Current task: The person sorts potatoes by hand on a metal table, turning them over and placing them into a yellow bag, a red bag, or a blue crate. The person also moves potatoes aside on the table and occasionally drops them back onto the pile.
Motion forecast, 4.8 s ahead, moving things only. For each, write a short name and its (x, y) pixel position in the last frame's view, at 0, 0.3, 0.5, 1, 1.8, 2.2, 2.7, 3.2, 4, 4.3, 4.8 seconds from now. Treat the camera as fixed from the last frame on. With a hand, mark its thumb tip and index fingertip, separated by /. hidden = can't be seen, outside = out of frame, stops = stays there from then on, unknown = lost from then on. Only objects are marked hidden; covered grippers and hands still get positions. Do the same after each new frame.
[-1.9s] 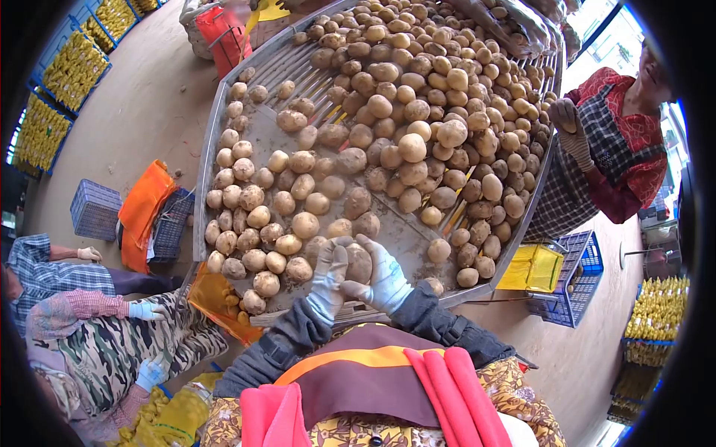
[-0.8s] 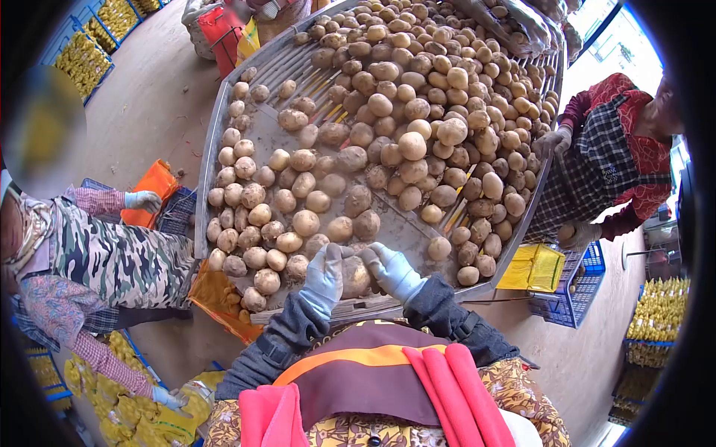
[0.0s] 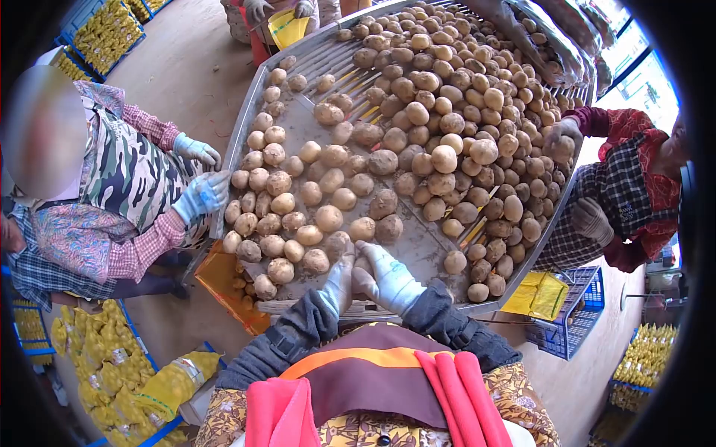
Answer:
large muddy potato: (360, 275) (366, 279) (360, 274) (367, 275) (373, 274) (406, 274) (538, 308) hidden hidden hidden hidden
left hand: (349, 243)/(375, 253) (351, 245)/(374, 256) (340, 249)/(369, 262) (347, 241)/(375, 250) (374, 265)/(381, 256) (392, 247)/(415, 257) (405, 242)/(418, 250) (417, 296)/(417, 302) (295, 280)/(306, 265) (276, 286)/(279, 269) (277, 285)/(269, 256)
right hand: (356, 276)/(361, 243) (368, 255)/(367, 247) (381, 250)/(376, 238) (370, 283)/(363, 245) (368, 302)/(371, 246) (392, 302)/(415, 249) (543, 305)/(542, 301) (511, 281)/(531, 261) (362, 266)/(351, 247) (339, 208)/(337, 170) (362, 288)/(335, 259)

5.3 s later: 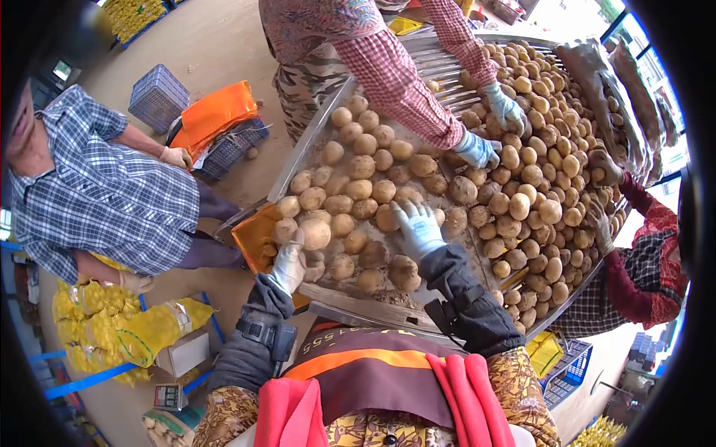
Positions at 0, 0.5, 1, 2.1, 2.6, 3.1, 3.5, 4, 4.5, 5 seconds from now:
smooth oval potato: (314, 234) (336, 278) (403, 295) (487, 360) (464, 441) hidden hidden hidden hidden hidden
round tan potato: (387, 218) (390, 242) (427, 267) (482, 328) (467, 439) hidden hidden hidden hidden hidden
pale round potato: hidden hidden hidden hidden hidden hidden hidden (470, 435) (487, 426) (557, 382)
left hand: (298, 231)/(316, 235) (326, 249)/(340, 262) (419, 267)/(429, 276) (496, 311)/(492, 306) (483, 329)/(482, 326) (460, 351)/(490, 338) (453, 352)/(482, 334) (452, 350)/(483, 333) (461, 355)/(492, 342) (457, 352)/(489, 340)
right hand: (395, 230)/(393, 205) (402, 246)/(387, 222) (445, 277)/(446, 251) (523, 344)/(508, 335) outside/(478, 439) outside (476, 428)/(472, 437) (482, 437)/(478, 435) (494, 430)/(494, 426) (537, 406)/(534, 399)

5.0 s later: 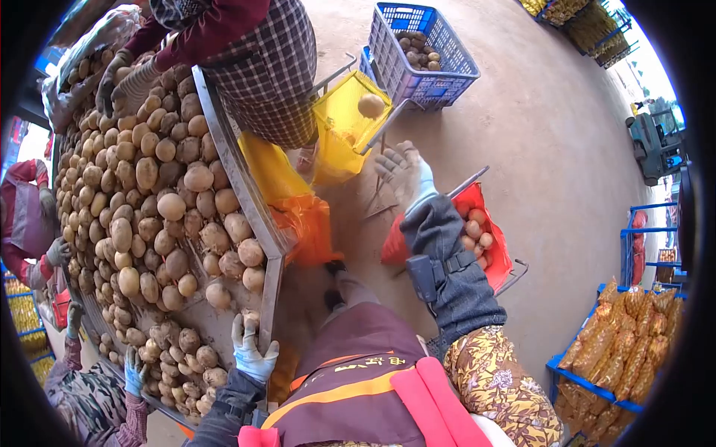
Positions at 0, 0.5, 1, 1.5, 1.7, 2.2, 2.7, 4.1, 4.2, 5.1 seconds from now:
small round tan potato: hidden (346, 233) (346, 233) (351, 239) (353, 241) (355, 261) (367, 330) (391, 203) (381, 142) hidden
left hand: (276, 345)/(250, 320) (275, 344)/(249, 318) (267, 334)/(240, 311) (258, 320)/(232, 304) (255, 322)/(230, 307) (242, 336)/(209, 330) (332, 309)/(365, 300) (278, 296)/(274, 287) (270, 299)/(265, 290) (277, 312)/(253, 302)
right hand: (412, 142)/(401, 145) (377, 268)/(378, 268) (360, 249)/(365, 238) (346, 235)/(346, 230) (351, 239)/(354, 232) (355, 264)/(346, 254) (352, 347)/(352, 313) (406, 182)/(390, 188) (409, 139)/(390, 142) (452, 231)/(457, 219)

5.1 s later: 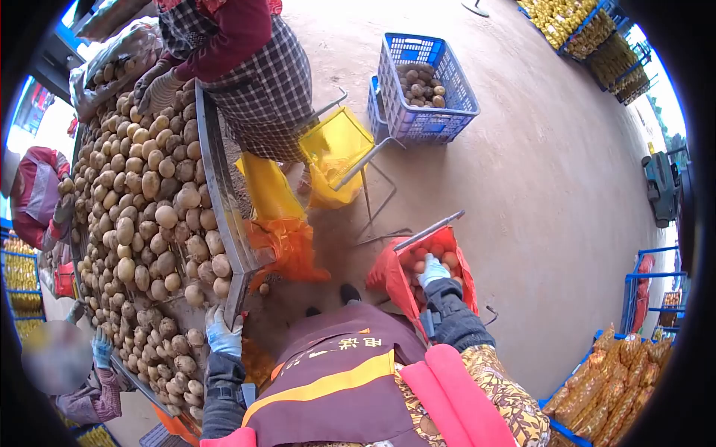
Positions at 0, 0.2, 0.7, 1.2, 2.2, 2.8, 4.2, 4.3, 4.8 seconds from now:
rough brown potato: hidden hidden hidden (177, 369) (175, 351) hidden hidden hidden hidden
left hand: (240, 319)/(221, 307) (241, 318)/(220, 306) (235, 324)/(215, 310) (201, 386)/(192, 374) (168, 363)/(168, 349) (191, 362)/(184, 351) (158, 372)/(143, 368) (172, 379)/(154, 372) (178, 396)/(167, 389)
right hand: (419, 271)/(428, 259) (425, 267)/(422, 278) (246, 218)/(242, 201) (190, 360)/(164, 352) (176, 365)/(163, 338) (172, 260)/(160, 237) (139, 369)/(130, 365) (148, 373)/(140, 371) (120, 365)/(113, 358)

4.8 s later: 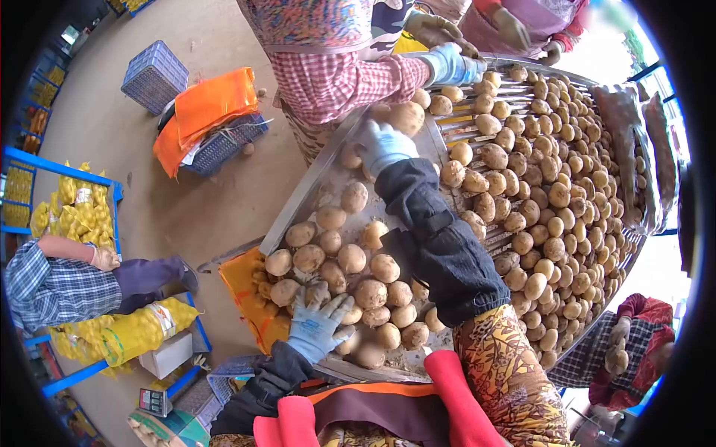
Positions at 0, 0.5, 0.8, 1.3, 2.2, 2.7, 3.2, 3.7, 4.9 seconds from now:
large tan potato: (405, 118) (405, 118) (402, 118) (448, 283) (469, 431) (464, 442) (461, 443) (481, 438) hidden
left hand: (352, 331)/(351, 298) (346, 318)/(350, 293) (347, 314)/(351, 290) (351, 315)/(357, 290) (435, 382)/(437, 342) (429, 393)/(433, 351) (429, 395)/(434, 356) (446, 367)/(436, 366) (253, 313)/(240, 295)
right hand: (362, 148)/(372, 129) (411, 172)/(422, 156) (394, 140)/(406, 105) (442, 238)/(411, 238) (440, 379)/(444, 363) (439, 384)/(437, 373) (442, 380)/(440, 371) (440, 403)/(459, 355) (469, 330)/(486, 309)

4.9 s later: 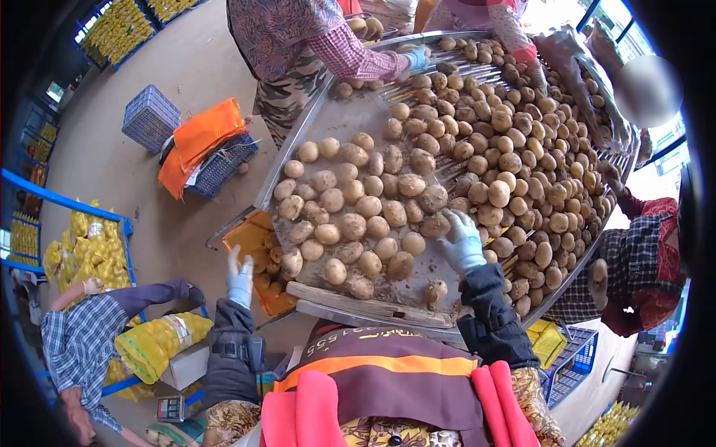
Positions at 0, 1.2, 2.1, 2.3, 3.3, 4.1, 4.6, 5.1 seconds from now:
left hand: (250, 257)/(239, 247) (327, 222)/(323, 196) (333, 237)/(334, 221) (348, 260)/(347, 238) (292, 190)/(288, 171) (303, 178)/(306, 176) (319, 153)/(315, 135) (284, 172)/(309, 179)
right hand: (437, 232)/(448, 211) (395, 208)/(416, 180) (372, 169)/(369, 143) (381, 232)/(373, 199) (376, 185)/(376, 161) (321, 176)/(321, 173) (337, 143)/(345, 123) (364, 235)/(357, 205)

